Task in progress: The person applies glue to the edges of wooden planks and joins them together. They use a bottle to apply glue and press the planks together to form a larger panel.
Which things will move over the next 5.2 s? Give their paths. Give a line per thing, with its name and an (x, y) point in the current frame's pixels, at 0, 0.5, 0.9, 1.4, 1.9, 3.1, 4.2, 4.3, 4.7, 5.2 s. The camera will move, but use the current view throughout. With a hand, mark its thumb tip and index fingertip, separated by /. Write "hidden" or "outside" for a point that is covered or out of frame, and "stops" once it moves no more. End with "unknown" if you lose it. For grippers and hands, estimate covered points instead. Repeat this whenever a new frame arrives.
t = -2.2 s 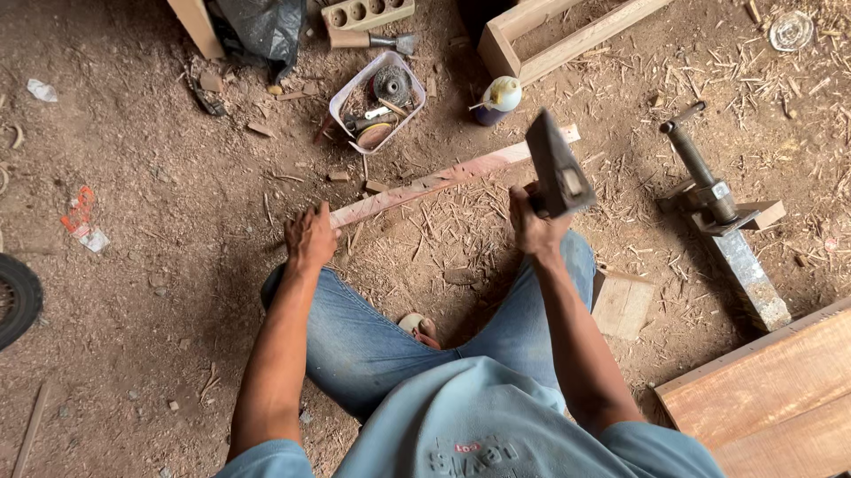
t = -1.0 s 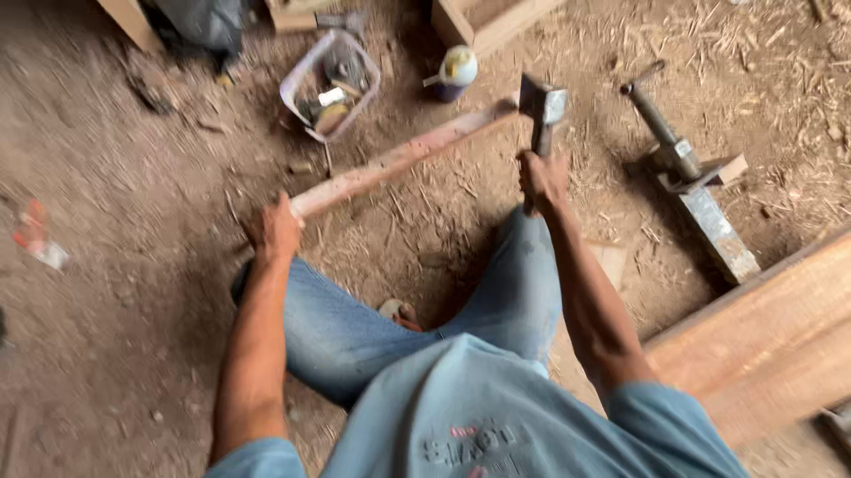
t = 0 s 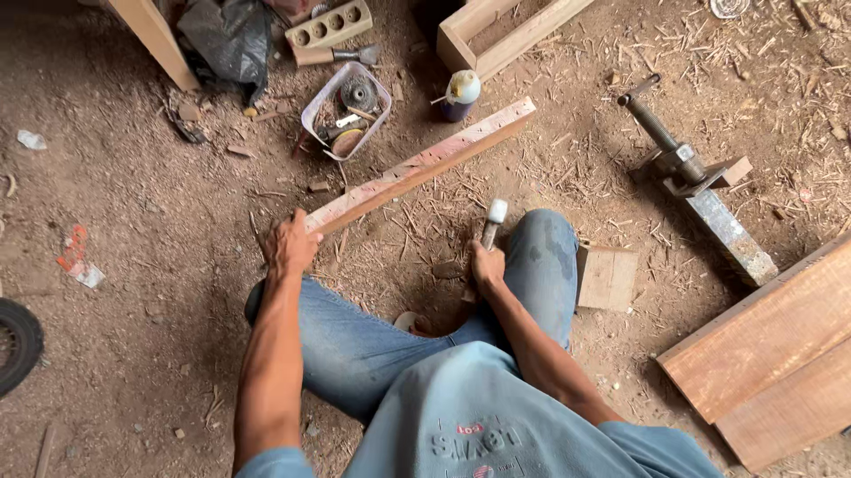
hammer with wooden handle: (492, 226) (468, 225) (449, 224) stops
reddish plank with dark knot: (423, 165) (533, 171) (580, 182) (591, 181) (580, 177) (776, 283) (754, 290) (762, 291) (764, 296) outside
left hand: (318, 235)/(302, 220) (521, 247)/(512, 198) (579, 268)/(586, 201) (582, 281)/(587, 214) (580, 285)/(584, 199) (825, 321)/(774, 263) (772, 392)/outside (785, 394)/outside (812, 400)/outside outside
right hand: (471, 241)/(474, 254) (478, 239)/(452, 227) (558, 227)/(527, 208) (557, 236)/(530, 216) (550, 264)/(526, 249) (767, 334)/(732, 290) (670, 308)/(657, 293) (676, 321)/(670, 304) (668, 314)/(660, 305) (741, 358)/(787, 361)

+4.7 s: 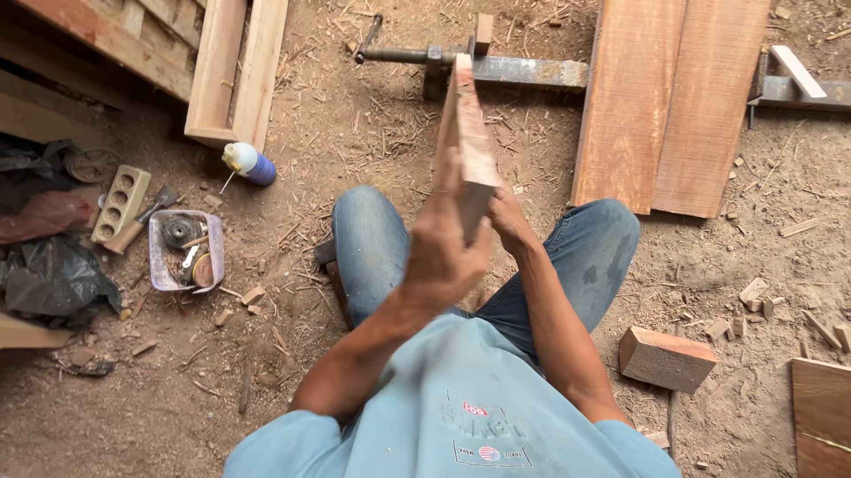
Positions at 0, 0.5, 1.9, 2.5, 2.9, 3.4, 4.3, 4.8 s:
reddish plank with dark knot: (464, 139) (547, 173) (563, 60) (572, 42) (571, 44) (564, 42) (560, 36) (560, 44)
left hand: (483, 220)/(443, 150) (479, 226)/(468, 161) (529, 118)/(510, 142) (545, 112)/(515, 125) (529, 140)/(506, 140) (534, 105)/(509, 120) (537, 111)/(507, 122) (541, 119)/(502, 120)
right hand: (482, 191)/(479, 186) (517, 185)/(551, 146) (642, 214)/(661, 209) (613, 203)/(628, 197) (615, 199)/(627, 194) (619, 215)/(632, 208) (633, 214)/(646, 208) (630, 209)/(641, 204)

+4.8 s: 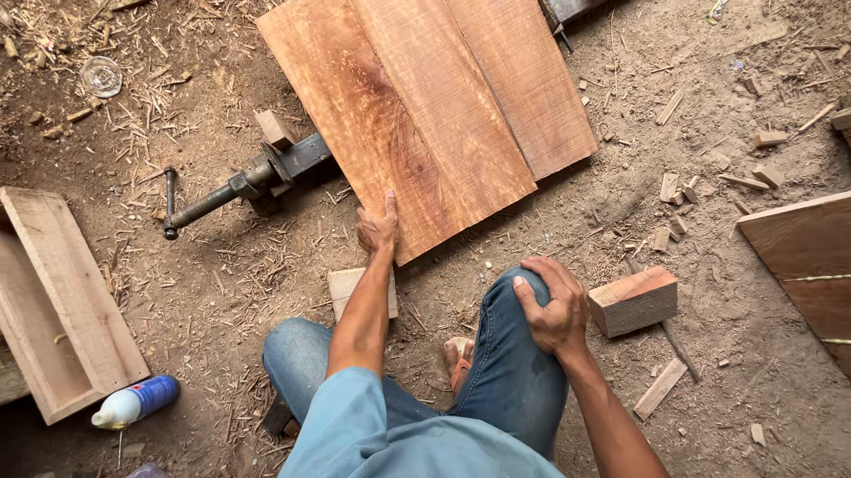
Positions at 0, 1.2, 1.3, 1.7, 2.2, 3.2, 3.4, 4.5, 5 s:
light orange speckled plank: (439, 100) (439, 100) (439, 100) (439, 100) (439, 100) (439, 100) (439, 100) (453, 87) (463, 98)
plain brown plank: (523, 73) (523, 73) (523, 73) (523, 73) (523, 73) (523, 73) (523, 73) (555, 5) (552, 29)
left hand: (392, 195)/(361, 211) outside/(314, 454) outside/(325, 461) outside/(335, 463) (287, 446)/(309, 425) (351, 208)/(328, 180) (431, 203)/(424, 185) (511, 180)/(511, 188) (535, 180)/(529, 181)
right hand: (520, 281)/(525, 263) (420, 236)/(424, 230) (409, 237)/(411, 232) (388, 235)/(392, 235) (426, 227)/(428, 227) (439, 96)/(451, 87) (520, 110)/(523, 109) (551, 57)/(564, 68) (553, 52)/(566, 74)

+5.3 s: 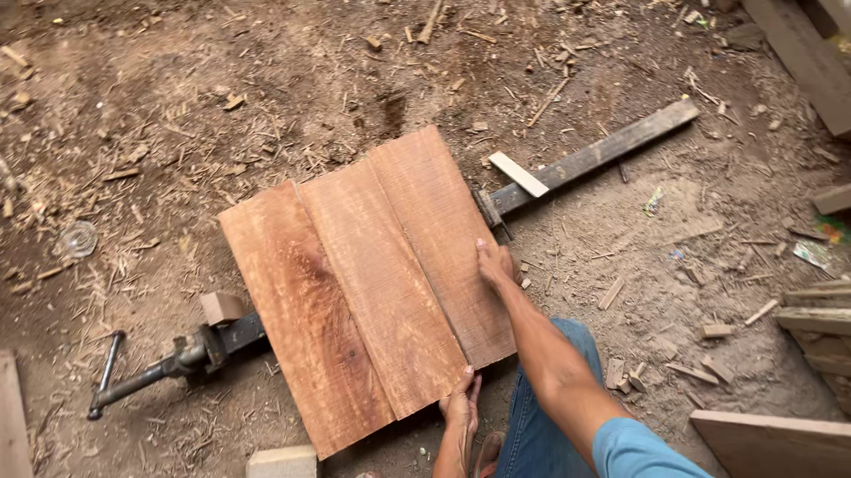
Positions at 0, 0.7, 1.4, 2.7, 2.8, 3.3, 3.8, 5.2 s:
light orange speckled plank: (384, 285) (376, 279) (375, 278) (364, 275) stops
plain brown plank: (447, 246) (446, 240) (447, 238) (431, 235) stops
thin pale wood strip: (519, 174) (519, 174) (519, 174) (520, 186) (506, 184) (462, 212) (462, 197) (465, 199)
left hand: (469, 370)/(461, 367) (468, 373)/(460, 370) (470, 370)/(457, 367) (457, 392)/(459, 397) (449, 411)/(445, 407) (273, 319)/(249, 309) (272, 326)/(239, 330) (295, 355)/(238, 338)
right hand: (480, 240)/(497, 254) (474, 249)/(498, 251) (472, 252)/(492, 249) (518, 211)/(528, 209) (507, 211)/(512, 215) (472, 238)/(479, 236) (468, 224)/(475, 220) (475, 223)/(476, 226)

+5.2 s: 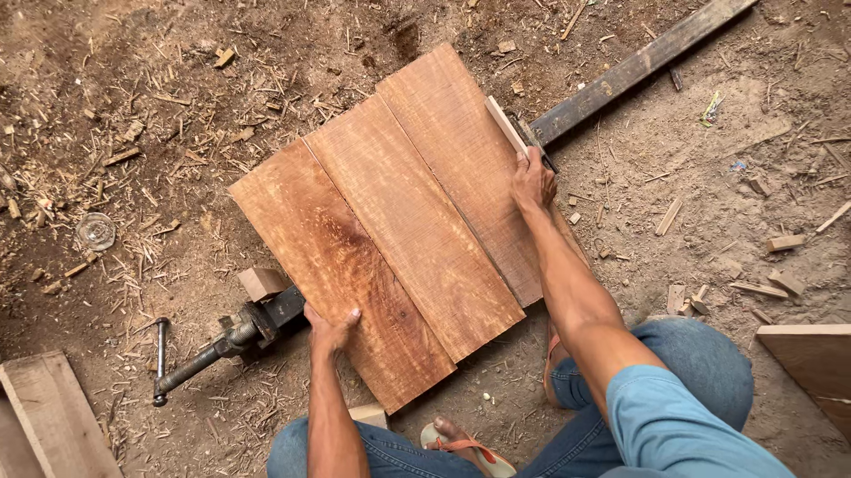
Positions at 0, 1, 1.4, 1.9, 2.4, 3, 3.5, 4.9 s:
reddish plank with dark knot: (342, 272) (336, 274) (337, 273) (338, 273) (331, 273) (336, 266) (335, 250) (332, 258)
thin pale wood strip: (507, 127) (511, 131) (514, 130) (514, 133) (511, 137) (509, 146) stops
left hand: (359, 313)/(299, 304) (354, 321)/(291, 306) (352, 321)/(292, 305) (356, 313)/(291, 306) (355, 298)/(290, 300) (358, 290)/(292, 299) (349, 278)/(305, 302) (313, 275)/(300, 306)
right hand: (524, 152)/(524, 155) (532, 153)/(524, 180) (531, 163)/(539, 166) (543, 166)/(544, 165) (538, 168)/(542, 169) (526, 193)/(548, 172) (429, 357)/(426, 339) (448, 367)/(448, 369)

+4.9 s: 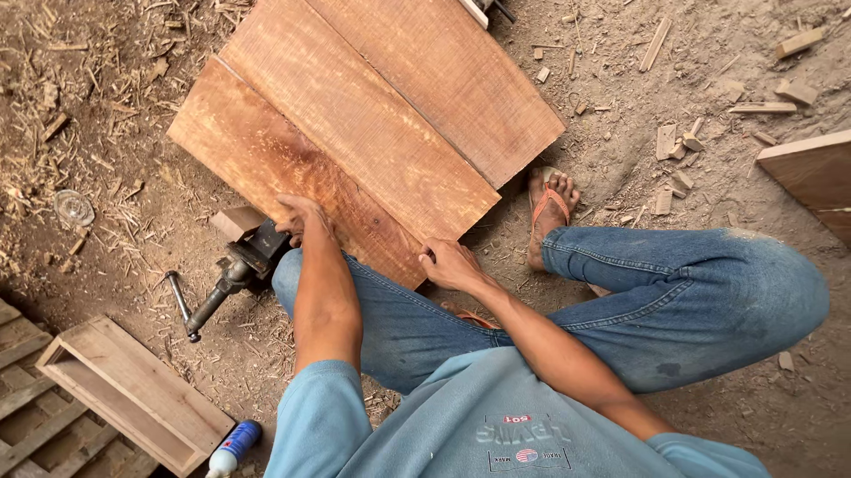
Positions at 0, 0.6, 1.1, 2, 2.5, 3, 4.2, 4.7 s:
reddish plank with dark knot: (303, 173) (298, 189) (287, 197) (279, 183) (262, 191) (261, 193) (237, 219) (237, 219)
light orange speckled plank: (359, 119) (359, 119) (359, 119) (359, 119) (359, 119) (359, 119) (362, 118) (324, 158)
left hand: (280, 195)/(281, 228) (284, 227)/(302, 242) (278, 252)/(320, 242) (288, 228)/(322, 212) (287, 226)/(329, 230) (275, 225)/(313, 214) (386, 213)/(410, 233) (382, 218)/(408, 219)
right hand: (424, 260)/(427, 260) (382, 278)/(386, 270) (371, 300)/(376, 290) (385, 269)/(399, 278) (392, 279)/(405, 281) (400, 264)/(410, 272) (436, 181)/(442, 179) (377, 276)/(381, 228)

